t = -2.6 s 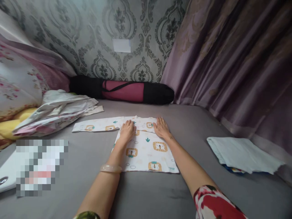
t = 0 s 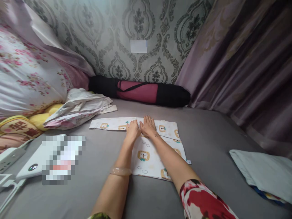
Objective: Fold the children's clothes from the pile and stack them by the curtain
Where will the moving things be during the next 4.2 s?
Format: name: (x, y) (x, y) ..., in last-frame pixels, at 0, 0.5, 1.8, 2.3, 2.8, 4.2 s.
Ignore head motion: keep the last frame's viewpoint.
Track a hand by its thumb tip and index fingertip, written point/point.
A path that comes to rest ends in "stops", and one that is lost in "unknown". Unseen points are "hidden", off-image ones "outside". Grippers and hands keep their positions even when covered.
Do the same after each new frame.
left hand: (137, 125)/(138, 123) (136, 123)/(137, 121) (145, 129)/(145, 130) (146, 129)/(145, 127) (136, 125)/(135, 122) (100, 101)/(101, 99)
right hand: (141, 121)/(145, 116) (138, 122)/(141, 116) (161, 127)/(164, 121) (166, 127)/(169, 121) (169, 129)/(173, 124) (133, 128)/(135, 120)

